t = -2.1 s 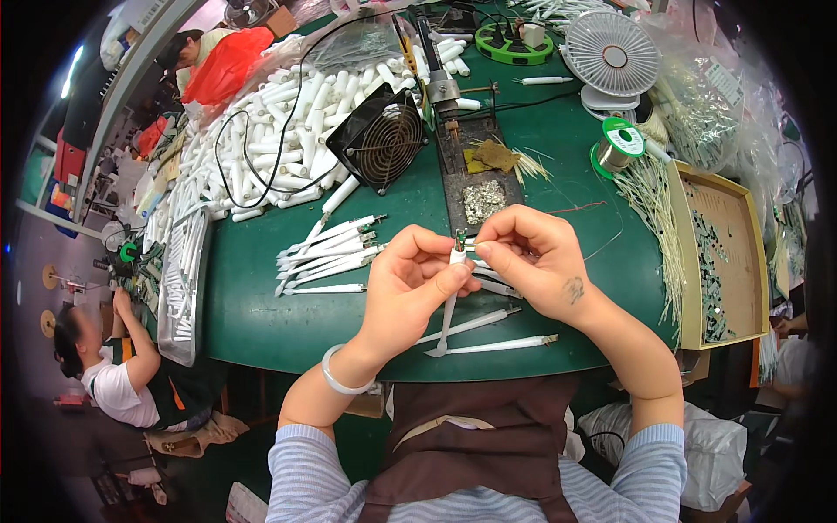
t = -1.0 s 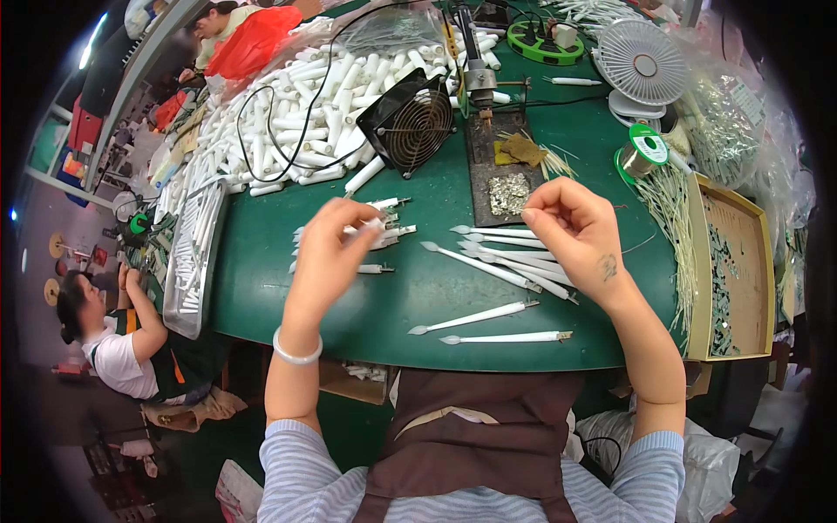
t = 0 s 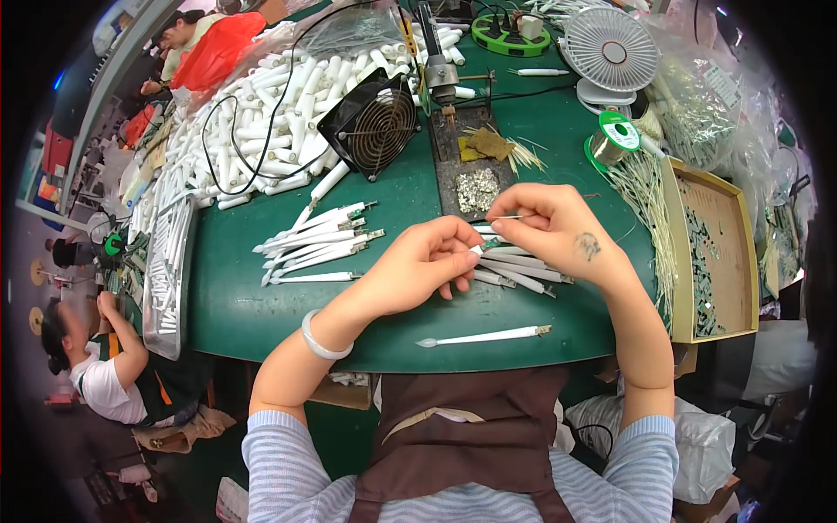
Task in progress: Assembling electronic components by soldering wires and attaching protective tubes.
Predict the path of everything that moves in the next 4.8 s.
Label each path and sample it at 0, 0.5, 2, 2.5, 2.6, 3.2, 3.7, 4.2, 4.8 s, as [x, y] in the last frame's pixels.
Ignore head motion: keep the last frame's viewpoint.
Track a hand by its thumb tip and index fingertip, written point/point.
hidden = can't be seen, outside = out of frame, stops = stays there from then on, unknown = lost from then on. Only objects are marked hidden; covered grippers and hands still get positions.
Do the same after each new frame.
white LED candle stem with circuit board: [468, 254] [437, 272] [456, 224] [440, 208] [439, 207] [438, 195] [438, 197] [456, 183] [435, 220]
thin solder wire: [617, 237] [614, 231] [596, 240] [594, 232] [593, 231] [589, 228] [589, 230] [590, 230] [598, 224]
left hand: [477, 257]/[479, 250] [476, 231]/[479, 232] [468, 221]/[458, 220] [459, 192]/[450, 194] [460, 188]/[448, 191] [459, 174]/[448, 177] [457, 179]/[448, 182] [460, 183]/[455, 186] [459, 201]/[459, 200]
right hand: [503, 238]/[500, 227] [505, 227]/[495, 215] [479, 214]/[483, 211] [484, 183]/[488, 181] [482, 184]/[488, 183] [478, 178]/[483, 177] [484, 178]/[489, 179] [480, 177]/[483, 173] [480, 201]/[480, 189]

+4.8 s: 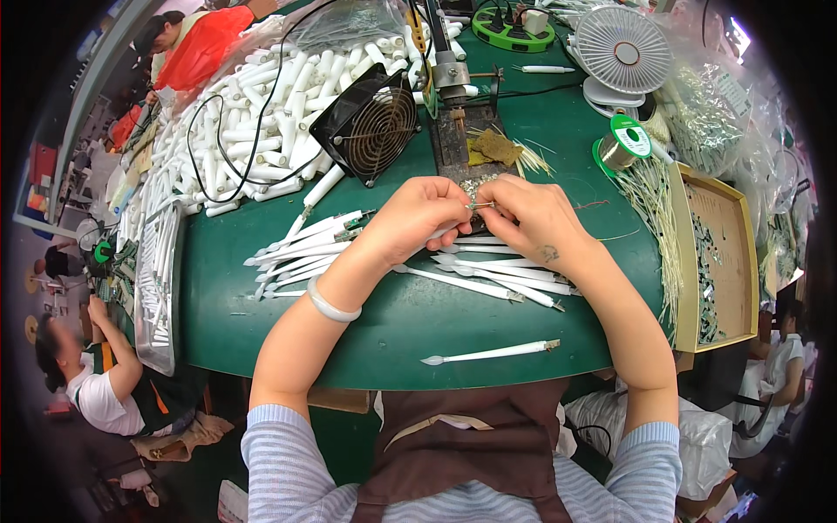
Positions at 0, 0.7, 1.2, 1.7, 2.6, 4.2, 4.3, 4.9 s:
white LED candle stem with circuit board: [439, 233] [444, 232] [466, 196] [463, 185] [455, 179] hidden hidden hidden
white LED candle stem with circuit board: [463, 284] [463, 284] [463, 284] [463, 284] [463, 284] [459, 276] [457, 271] [468, 244]
thin solder wire: [611, 238] [610, 241] [607, 244] [604, 242] [602, 243] [618, 259] [621, 259] [627, 251]
left hand: [465, 211]/[465, 210] [468, 213]/[466, 212] [464, 201]/[461, 206] [464, 186]/[458, 192] [458, 180]/[454, 185] [418, 266]/[424, 234] [450, 279]/[460, 246] [482, 236]/[482, 237]
right hand: [487, 211]/[488, 199] [488, 212]/[489, 199] [493, 196]/[498, 190] [486, 190]/[488, 185] [490, 184]/[491, 179] [501, 286]/[502, 268] [499, 285]/[501, 265] [508, 229]/[507, 225]

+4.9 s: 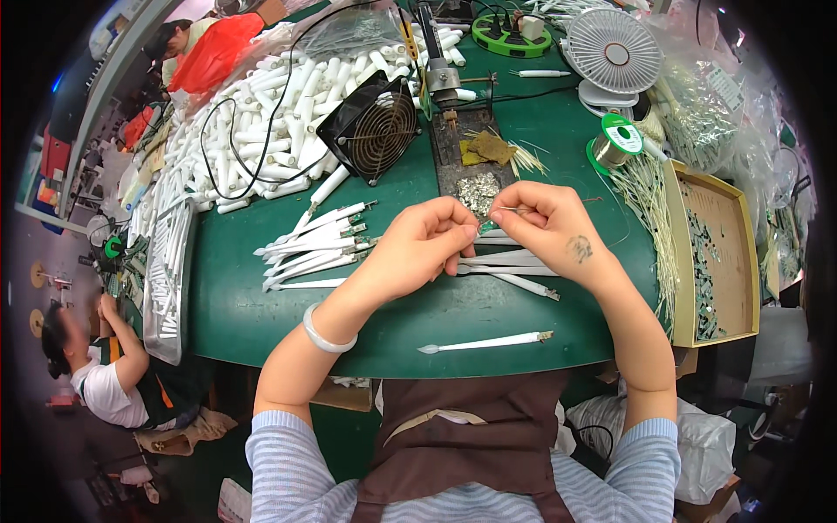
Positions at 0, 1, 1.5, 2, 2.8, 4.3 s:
white LED candle stem with circuit board: [463, 238] [459, 228] [453, 231] [450, 232] [454, 243] [442, 252]
thin solder wire: [615, 242] [604, 239] [603, 245] [600, 246] [596, 246] [590, 249]
left hand: [474, 229]/[475, 230] [466, 217]/[470, 223] [464, 223]/[468, 229] [458, 222]/[462, 228] [463, 231]/[465, 233] [456, 228]/[454, 232]
right hand: [499, 222]/[499, 219] [501, 225]/[482, 204] [494, 238]/[471, 213] [495, 242]/[467, 208] [480, 236]/[481, 227] [475, 236]/[482, 222]

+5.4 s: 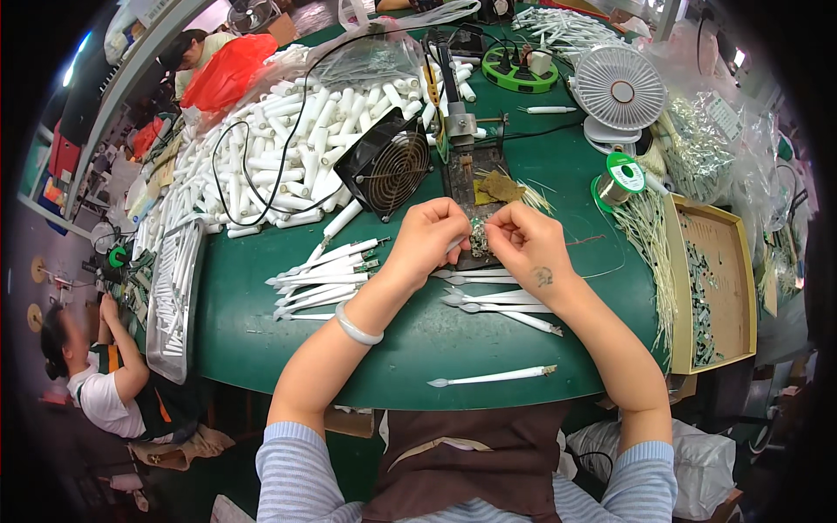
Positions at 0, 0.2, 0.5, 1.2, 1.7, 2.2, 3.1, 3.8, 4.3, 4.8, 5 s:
white LED candle stem with circuit board: [454, 245] [456, 240] [462, 236] [469, 232] [439, 270] [446, 266] [475, 234] [467, 223] [464, 225] [445, 237] [448, 241]
left hand: [465, 225]/[465, 230] [468, 219]/[466, 225] [467, 218]/[469, 223] [470, 227]/[469, 234] [469, 231]/[470, 234] [471, 242]/[471, 243] [473, 243]/[472, 241] [467, 220]/[466, 222] [467, 217]/[468, 220] [457, 215]/[455, 219] [456, 225]/[454, 227]
right hand: [490, 229]/[496, 228] [491, 229]/[497, 226] [491, 226]/[496, 225] [486, 227]/[491, 225] [488, 242]/[486, 226] [490, 248]/[487, 239] [492, 237]/[498, 230] [489, 228]/[493, 224] [490, 225]/[493, 222] [492, 225]/[497, 223] [501, 224]/[506, 222]

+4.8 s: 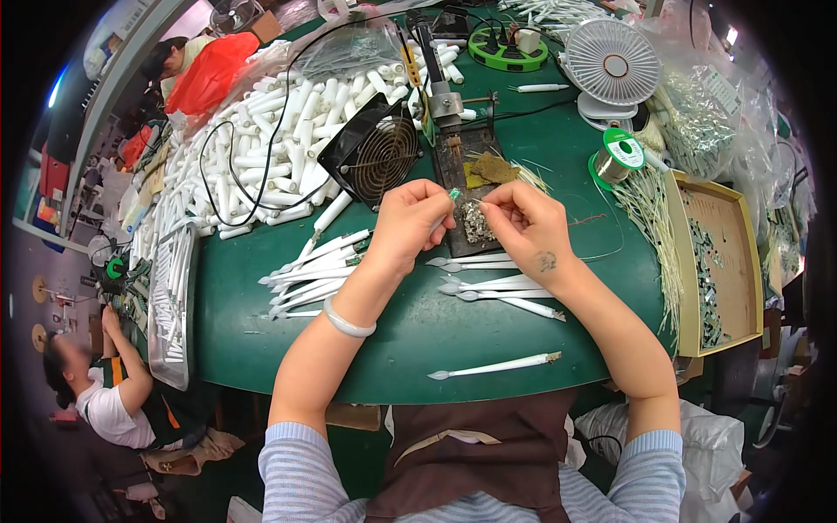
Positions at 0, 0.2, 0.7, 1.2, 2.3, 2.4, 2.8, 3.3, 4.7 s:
white LED candle stem with circuit board: [438, 224] [442, 227] [424, 260] [324, 252] hidden hidden hidden hidden hidden
white LED candle stem with circuit board: [498, 366] [498, 366] [498, 366] [498, 366] [464, 276] [463, 274] [457, 273] [457, 275] [452, 294]
thin solder wire: [600, 256] [607, 258] [615, 263] [613, 268] [622, 262] [619, 262] [614, 261] [609, 264] [614, 258]
left hand: [449, 200]/[448, 204] [449, 210]/[448, 212] [429, 257]/[425, 258] [318, 258]/[319, 245] [483, 245]/[488, 241] [481, 244]/[483, 240] [475, 243]/[476, 240] [474, 246]/[475, 244] [480, 260]/[479, 260]
right hand: [487, 208]/[492, 206] [496, 207]/[502, 204] [507, 225]/[512, 224] [502, 237]/[506, 233] [515, 234]/[507, 221] [510, 241]/[498, 224] [507, 252]/[487, 233] [496, 250]/[496, 241] [501, 257]/[491, 247]

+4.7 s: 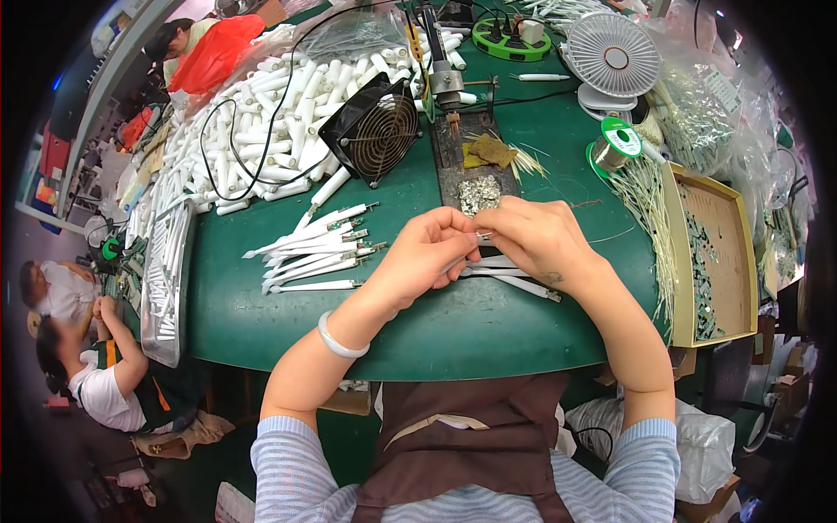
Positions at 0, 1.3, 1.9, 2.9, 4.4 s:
white LED candle stem with circuit board: [447, 268] [463, 242] [467, 227] [429, 231] [429, 235]
left hand: [476, 235]/[475, 236] [474, 223]/[473, 224] [470, 221]/[471, 221] [460, 192]/[456, 195] [465, 188]/[457, 194]
right hand: [497, 233]/[487, 222] [495, 230]/[494, 222] [488, 224]/[491, 209] [485, 192]/[490, 189] [479, 189]/[480, 183]

